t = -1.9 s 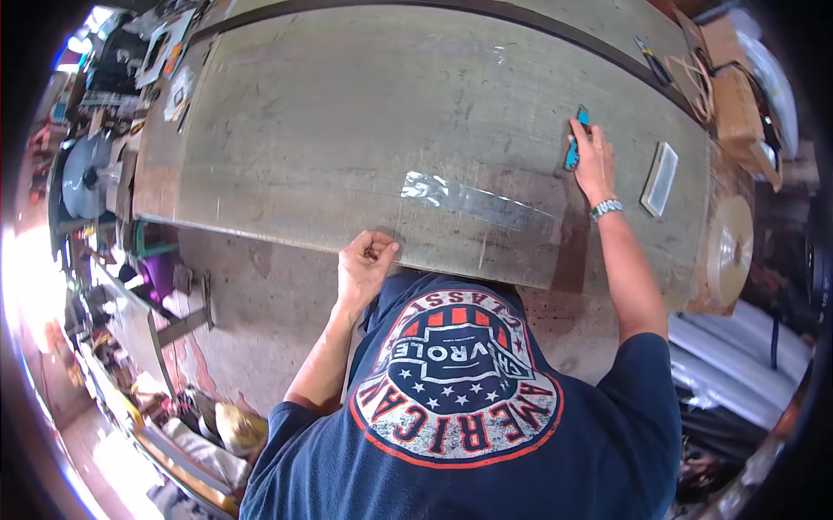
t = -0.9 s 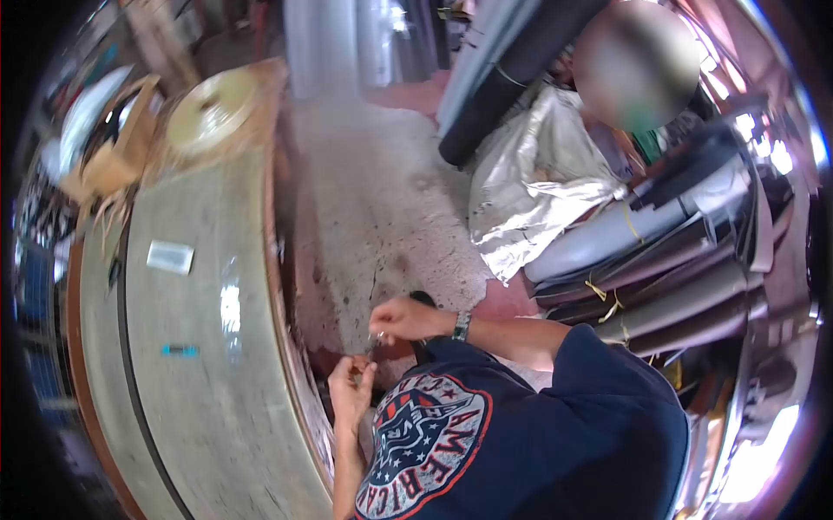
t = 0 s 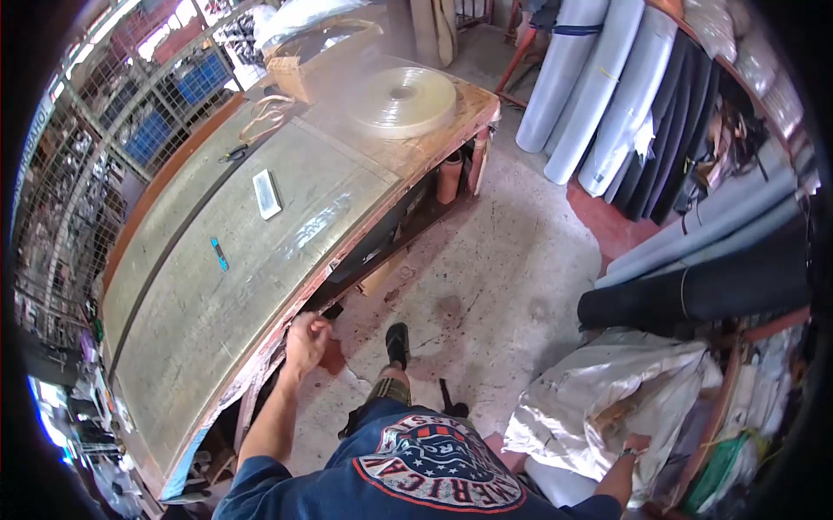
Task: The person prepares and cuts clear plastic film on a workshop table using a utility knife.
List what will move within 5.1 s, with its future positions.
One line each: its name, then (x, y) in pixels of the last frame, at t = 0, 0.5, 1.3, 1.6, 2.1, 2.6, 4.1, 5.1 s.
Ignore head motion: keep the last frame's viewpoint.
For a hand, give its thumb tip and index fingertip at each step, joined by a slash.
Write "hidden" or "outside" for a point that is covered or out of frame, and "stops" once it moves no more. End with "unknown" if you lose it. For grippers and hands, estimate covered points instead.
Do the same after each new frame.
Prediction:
large roll of clear plastic film: (400, 100) (400, 100) (405, 115) (407, 115) (410, 111) (409, 113) (403, 108) (403, 104)
long band of clear plastic film: (316, 225) (316, 225) (290, 277) (292, 272) (285, 275) (288, 263) (350, 145) (350, 145)
left hand: (327, 329)/(324, 327) (352, 189)/(337, 177) (341, 198)/(335, 199) (339, 201)/(331, 207) (321, 215)/(311, 223) (294, 226)/(285, 233) (362, 96)/(350, 88) (369, 98)/(347, 94)
right hand: (635, 436)/(643, 438) (576, 300)/(580, 297) (394, 79)/(403, 64) (389, 78)/(401, 67) (392, 76)/(407, 66) (405, 75)/(426, 69) (430, 74)/(444, 79) (439, 78)/(450, 88)

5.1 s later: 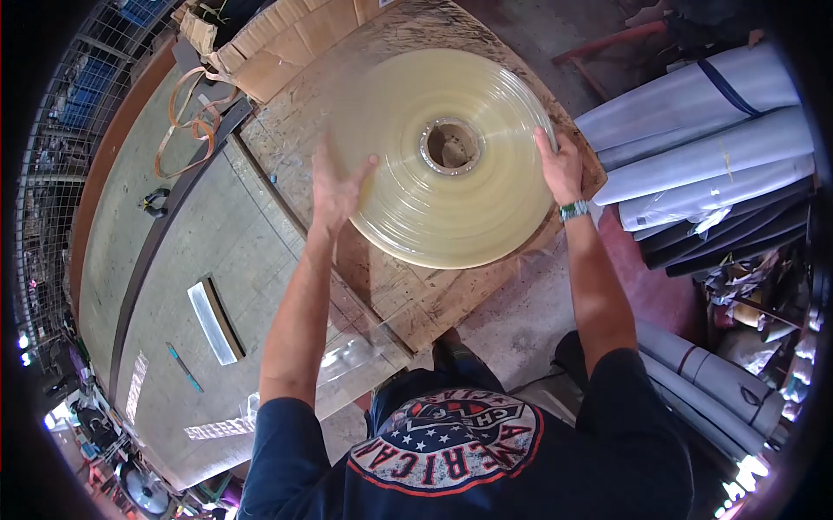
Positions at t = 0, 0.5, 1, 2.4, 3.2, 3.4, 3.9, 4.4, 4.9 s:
long band of clear plastic film: (338, 357) (338, 357) (298, 389) (224, 450) (226, 488) (220, 481) (206, 455) (226, 434) (239, 425)
left hand: (375, 156)/(327, 124) (376, 111)/(343, 80) (322, 373)/(305, 358) (202, 476)/(198, 473) (216, 507)/(214, 497) (204, 501)/(204, 497) (186, 477)/(187, 479) (186, 471)/(187, 471) (209, 459)/(197, 452)
right hand: (536, 128)/(544, 143) (539, 169)/(540, 185) (563, 187)/(564, 185) (234, 491)/(218, 465) (218, 496)/(218, 490) (216, 485)/(217, 481) (205, 454)/(208, 454) (204, 455)/(205, 451) (210, 460)/(201, 449)

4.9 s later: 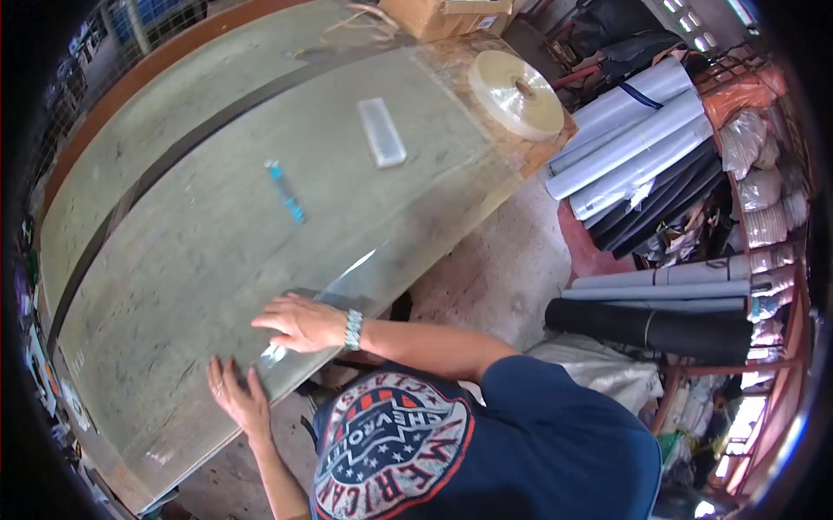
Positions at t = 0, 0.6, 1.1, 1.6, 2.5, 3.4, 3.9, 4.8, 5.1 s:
long band of clear plastic film: (312, 312) (253, 435) stops
clear plastic film strip: hidden hidden (111, 137) (124, 136) (128, 310) (125, 312) (134, 306) (137, 306) (138, 295)
left hand: (247, 374)/(228, 360) (247, 371)/(228, 367) (179, 256)/(154, 251) (120, 154)/(115, 136) (118, 368)/(121, 364) (124, 388)/(128, 375) (96, 377)/(100, 377) (76, 363)/(79, 368) (77, 358)/(75, 362)
right hand: (278, 340)/(263, 321) (507, 195)/(503, 184) (401, 155)/(394, 136) (167, 190)/(159, 166) (163, 243)/(157, 222) (85, 232)/(88, 237) (143, 208)/(144, 209) (161, 227)/(164, 226) (170, 204)/(171, 205)

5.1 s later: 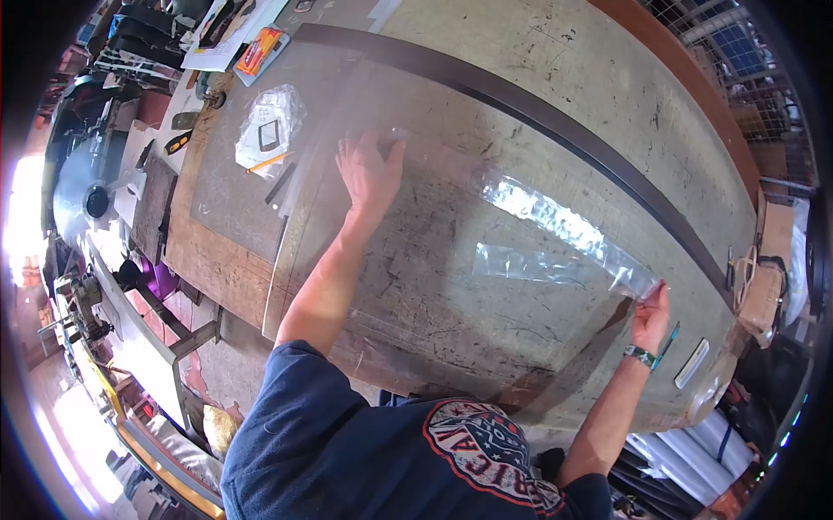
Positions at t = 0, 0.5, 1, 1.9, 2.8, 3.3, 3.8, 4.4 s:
clear plastic film strip: (527, 205) (544, 213) (544, 213) (544, 213) (530, 207) (536, 210) (556, 226) (557, 219)
clear plastic film strip: hidden (698, 361) (607, 330) (522, 202) (545, 216) (550, 215) (563, 231) (570, 225)
left hand: (397, 142)/(383, 138) (396, 131)/(363, 115) (573, 342)/(565, 331) (382, 131)/(374, 114) (414, 141)/(398, 124) (425, 180)/(436, 139) (437, 173)/(451, 151) (439, 172)/(453, 148)
right hand: (666, 288)/(660, 279) (714, 365)/(712, 354) (691, 343)/(681, 325) (639, 263)/(636, 266) (480, 205)/(503, 163) (480, 197)/(500, 158) (609, 289)/(639, 247) (633, 284)/(644, 252)

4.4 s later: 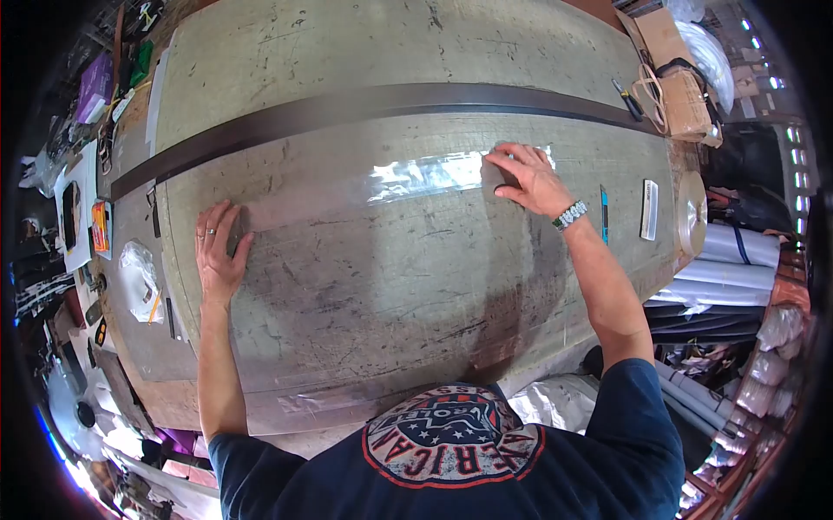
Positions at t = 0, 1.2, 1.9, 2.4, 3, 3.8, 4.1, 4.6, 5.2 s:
clear plastic film strip: (397, 182) (378, 196) stops
left hand: (245, 236)/(238, 212) (243, 238)/(224, 215) (297, 459)/(267, 458) (244, 438)/(221, 435) (165, 374)/(144, 368) (364, 267)/(366, 238) (321, 203)/(305, 175) (232, 234)/(219, 216) (226, 254)/(197, 226)
right hand: (504, 191)/(491, 154) (503, 239)/(516, 198) (441, 303)/(441, 268) (338, 243)/(325, 201) (351, 308)/(347, 263) (386, 178)/(408, 140) (385, 179)/(408, 142) (392, 177)/(412, 142) (298, 223)/(293, 182)

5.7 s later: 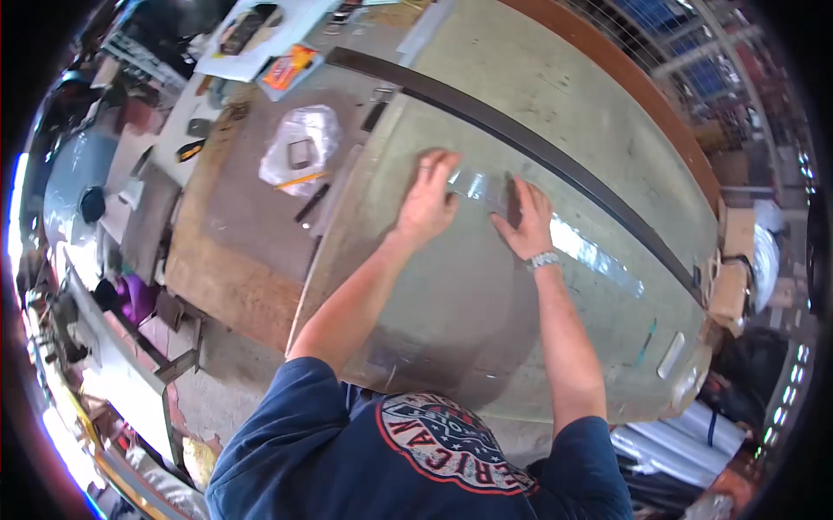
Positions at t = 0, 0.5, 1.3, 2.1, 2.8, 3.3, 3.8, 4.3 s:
left hand: (452, 196)/(457, 155) (462, 203)/(474, 163) (471, 214)/(465, 180) (237, 436)/(226, 426) (134, 317)/(133, 311) (79, 170)/(81, 170) (81, 147)/(80, 147) (82, 148)/(79, 146)
right hand: (496, 218)/(519, 178) (494, 219)/(519, 179) (502, 236)/(522, 195) (467, 223)/(495, 191) (235, 350)/(236, 332) (194, 290)/(206, 292) (113, 209)/(121, 215) (129, 280)/(138, 290)

